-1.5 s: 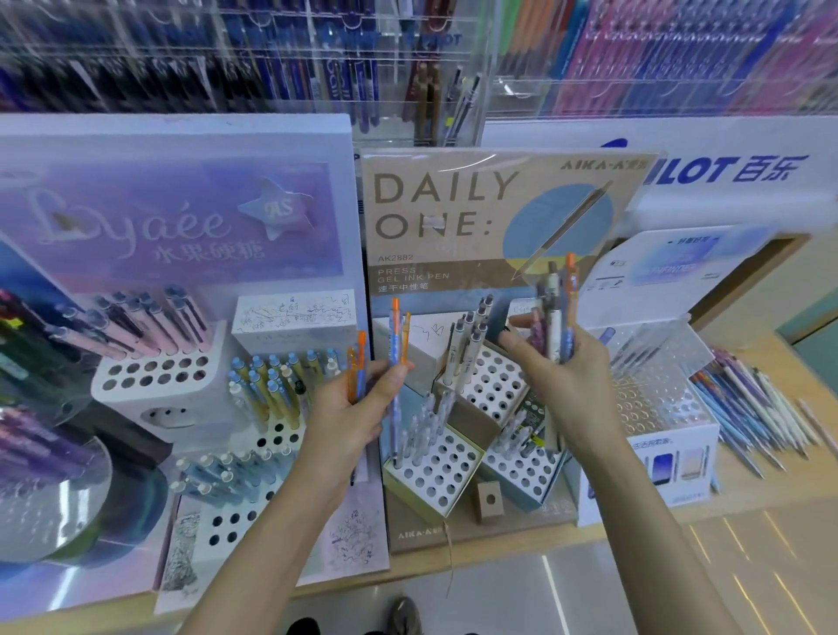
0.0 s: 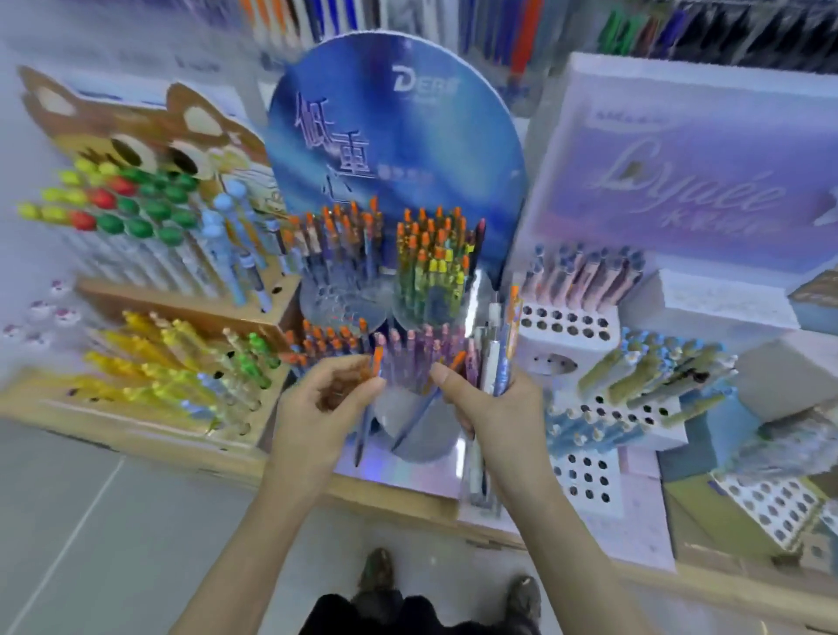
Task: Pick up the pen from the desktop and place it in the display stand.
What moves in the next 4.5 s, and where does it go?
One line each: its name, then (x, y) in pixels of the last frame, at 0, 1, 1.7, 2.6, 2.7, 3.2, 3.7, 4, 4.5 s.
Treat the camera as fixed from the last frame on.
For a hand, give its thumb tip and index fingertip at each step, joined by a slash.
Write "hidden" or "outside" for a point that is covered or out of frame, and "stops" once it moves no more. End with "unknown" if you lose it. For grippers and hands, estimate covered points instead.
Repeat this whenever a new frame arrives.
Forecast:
blue pens with orange tops: (369, 403) (259, 390) (232, 385) (254, 376) (260, 375) (286, 368) (292, 373) (287, 376) (283, 388)
bunch of assorted pens: (492, 373) (377, 376) (366, 347) (348, 348) (356, 349) (411, 396) (417, 398) (417, 398) (402, 410)
blue pen with orange top: (507, 343) (389, 364) (374, 336) (356, 337) (364, 339) (420, 384) (427, 388) (427, 390) (412, 400)
left hand: (377, 380)/(377, 362) (260, 393)/(270, 395) (233, 384)/(251, 385) (258, 376)/(272, 371) (267, 376)/(277, 368) (297, 367)/(296, 357) (308, 371)/(305, 358) (302, 373)/(302, 362) (298, 387)/(299, 372)
right hand: (437, 363)/(470, 400) (342, 380)/(354, 403) (334, 349)/(345, 361) (318, 354)/(322, 371) (321, 357)/(328, 370) (373, 398)/(383, 413) (381, 399)/(385, 410) (382, 401)/(386, 412) (368, 410)/(370, 421)

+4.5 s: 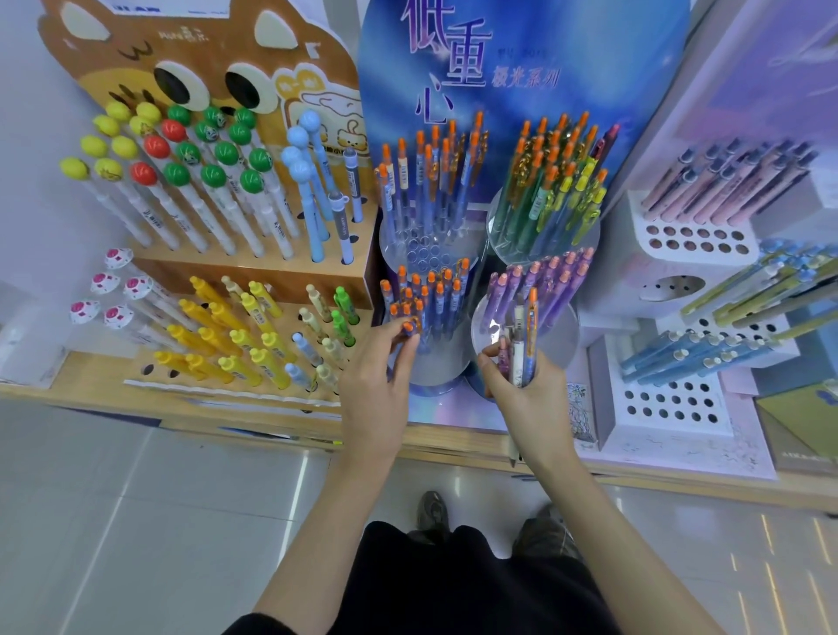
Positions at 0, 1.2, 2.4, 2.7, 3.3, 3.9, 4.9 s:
blue pens with orange tops: (399, 340) (409, 341) (377, 352) (385, 346) (409, 345) stops
bunch of assorted pens: (520, 351) (519, 347) (489, 361) (492, 354) (507, 361) (576, 374) (625, 322)
purple pen: hidden hidden hidden hidden hidden (511, 396) (564, 310)
blue pen with orange top: (530, 340) (530, 337) (498, 352) (501, 348) (521, 339) (604, 354) (636, 314)
left hand: (414, 338)/(409, 322) (420, 338)/(413, 325) (385, 350)/(379, 334) (396, 344)/(391, 329) (412, 346)/(397, 327) (505, 397)/(512, 403) (515, 366)/(474, 307)
right hand: (482, 356)/(486, 366) (481, 354)/(485, 362) (458, 372)/(463, 381) (460, 367)/(465, 377) (479, 340)/(477, 365) (528, 356)/(531, 371) (565, 307)/(575, 332)

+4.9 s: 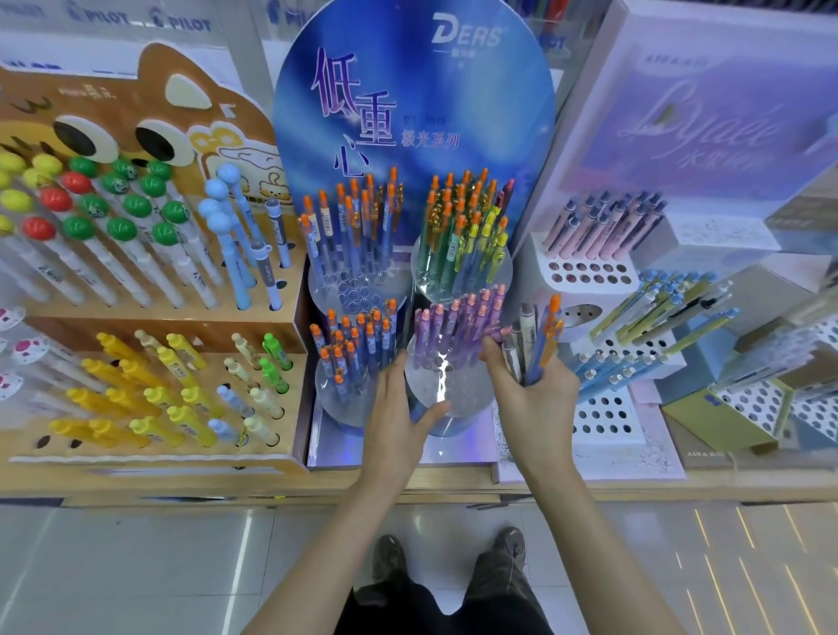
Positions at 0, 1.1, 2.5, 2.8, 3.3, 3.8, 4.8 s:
bunch of assorted pens: (534, 351) (503, 329) (481, 368) hidden hidden hidden hidden
purple pen: (482, 343) (459, 337) hidden hidden hidden hidden hidden
blue pen with orange top: (542, 343) (512, 319) (510, 339) (505, 349) (398, 353) (392, 369) (363, 358)
white gel pen: hidden hidden (459, 384) (391, 358) (294, 381) (290, 387) (286, 387)
white gel pen: hidden hidden hidden (400, 367) (304, 375) (302, 371) (297, 376)
white gel pen: hidden hidden (443, 384) (367, 383) (267, 413) stops
left hand: (449, 397)/(406, 344) (444, 400)/(407, 344) (476, 399)/(474, 405) (390, 398)/(406, 414) (296, 414)/(309, 431) (295, 414)/(310, 425) (294, 413)/(309, 434)
right hand: (484, 339)/(491, 364) (461, 332)/(472, 355) (474, 344)/(437, 357) (476, 343)/(466, 377) (397, 359)/(393, 366) (387, 372)/(389, 387) (345, 371)/(369, 373)

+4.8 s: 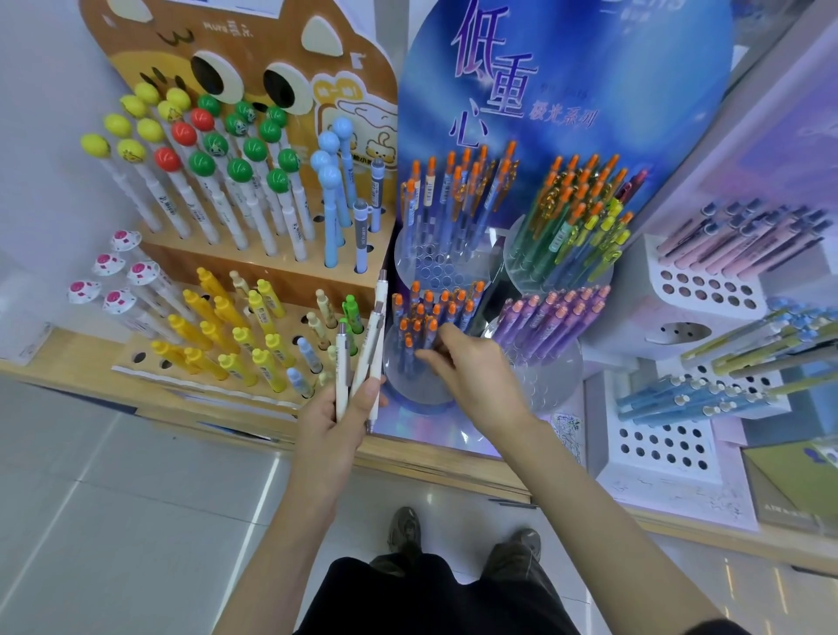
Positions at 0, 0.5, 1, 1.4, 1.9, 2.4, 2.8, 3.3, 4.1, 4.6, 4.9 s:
blue pen with orange top: (439, 336) (448, 345) (428, 351) (428, 347) hidden hidden hidden hidden hidden hidden hidden
white gel pen: (365, 351) (379, 329) (382, 328) (385, 332) (524, 364) (783, 408) outside outside outside stops
white gel pen: (377, 343) (390, 325) (393, 321) (397, 325) (546, 383) outside outside outside outside outside outside
white gel pen: (342, 373) (356, 351) (361, 348) (359, 353) (483, 386) (771, 395) outside outside outside outside outside
left hand: (371, 378)/(379, 401) (386, 353)/(394, 371) (390, 353)/(397, 360) (391, 354)/(400, 377) (515, 387)/(529, 428) (789, 417)/(779, 412) outside outside outside outside outside
right hand: (418, 346)/(443, 353) (433, 353)/(448, 354) (414, 361)/(435, 364) (425, 348)/(431, 344) (549, 344)/(554, 350) (829, 393)/(825, 410) outside outside outside outside outside

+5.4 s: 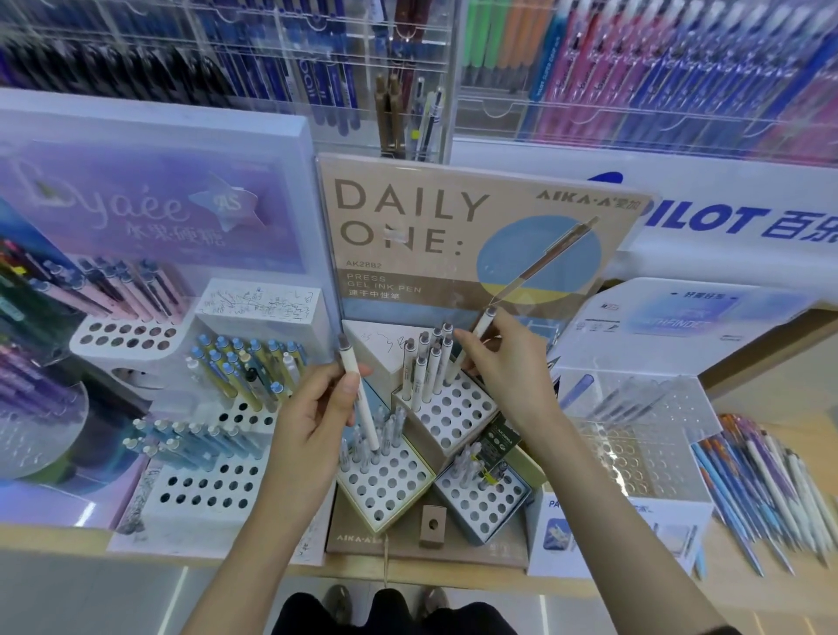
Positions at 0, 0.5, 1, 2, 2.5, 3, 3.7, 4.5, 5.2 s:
white gel pen: (471, 340) (459, 353) (451, 358) (451, 358) (451, 358) (451, 358) hidden hidden hidden
white gel pen: (359, 393) (358, 396) (401, 419) (474, 349) (461, 353) (465, 349) hidden hidden hidden
bunch of blue pens: hidden hidden hidden hidden hidden hidden (680, 494) (680, 494) (684, 475)
bunch of white pens: hidden hidden hidden hidden hidden hidden (797, 502) (797, 502) (780, 495)
left hand: (351, 375)/(379, 368) (352, 376)/(379, 368) (400, 396)/(401, 376) (471, 447)/(465, 422) (466, 451)/(465, 415) (461, 450)/(466, 414) (651, 606)/(680, 602) (696, 511)/(689, 501) (748, 471)/(680, 457)
right hand: (455, 327)/(472, 337) (457, 353)/(456, 361) (458, 347)/(448, 339) (486, 332)/(479, 329) (470, 337)/(466, 332) (481, 371)/(481, 331) outside/(784, 629) outside (776, 474)/(784, 476)

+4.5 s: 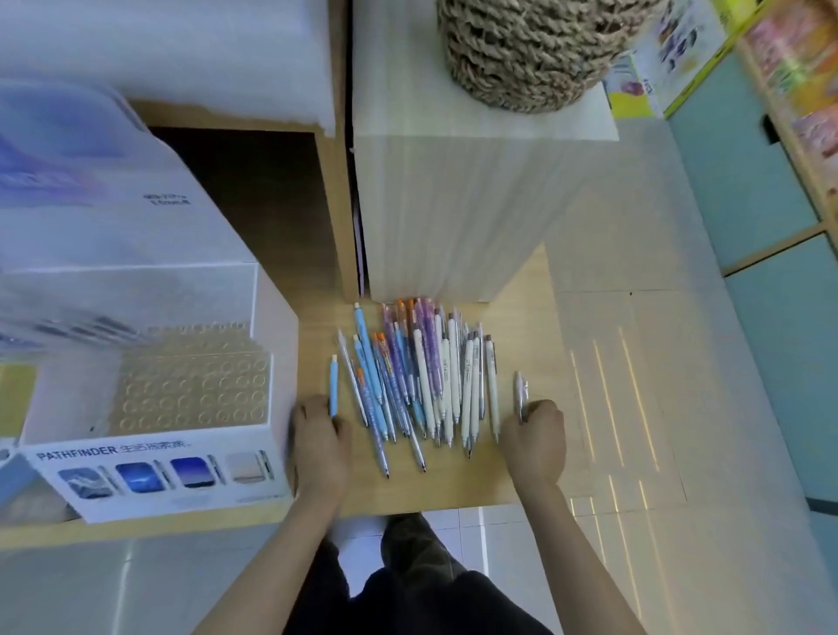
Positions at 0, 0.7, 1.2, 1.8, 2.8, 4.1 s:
bunch of blue pens: (351, 386) (371, 373) (363, 375) (350, 370) (262, 423) outside
bunch of white pens: (487, 386) (467, 382) (455, 374) (482, 378) (367, 446) outside
white gel pen: hidden hidden hidden hidden (306, 404) outside
left hand: (334, 419)/(334, 408) (412, 364)/(359, 354) (381, 359)/(380, 358) (374, 345)/(372, 360) (307, 375)/(300, 387) outside
right hand: (522, 423)/(523, 418) (446, 363)/(466, 362) (443, 368)/(457, 377) (463, 349)/(455, 350) (313, 404)/(293, 423) outside

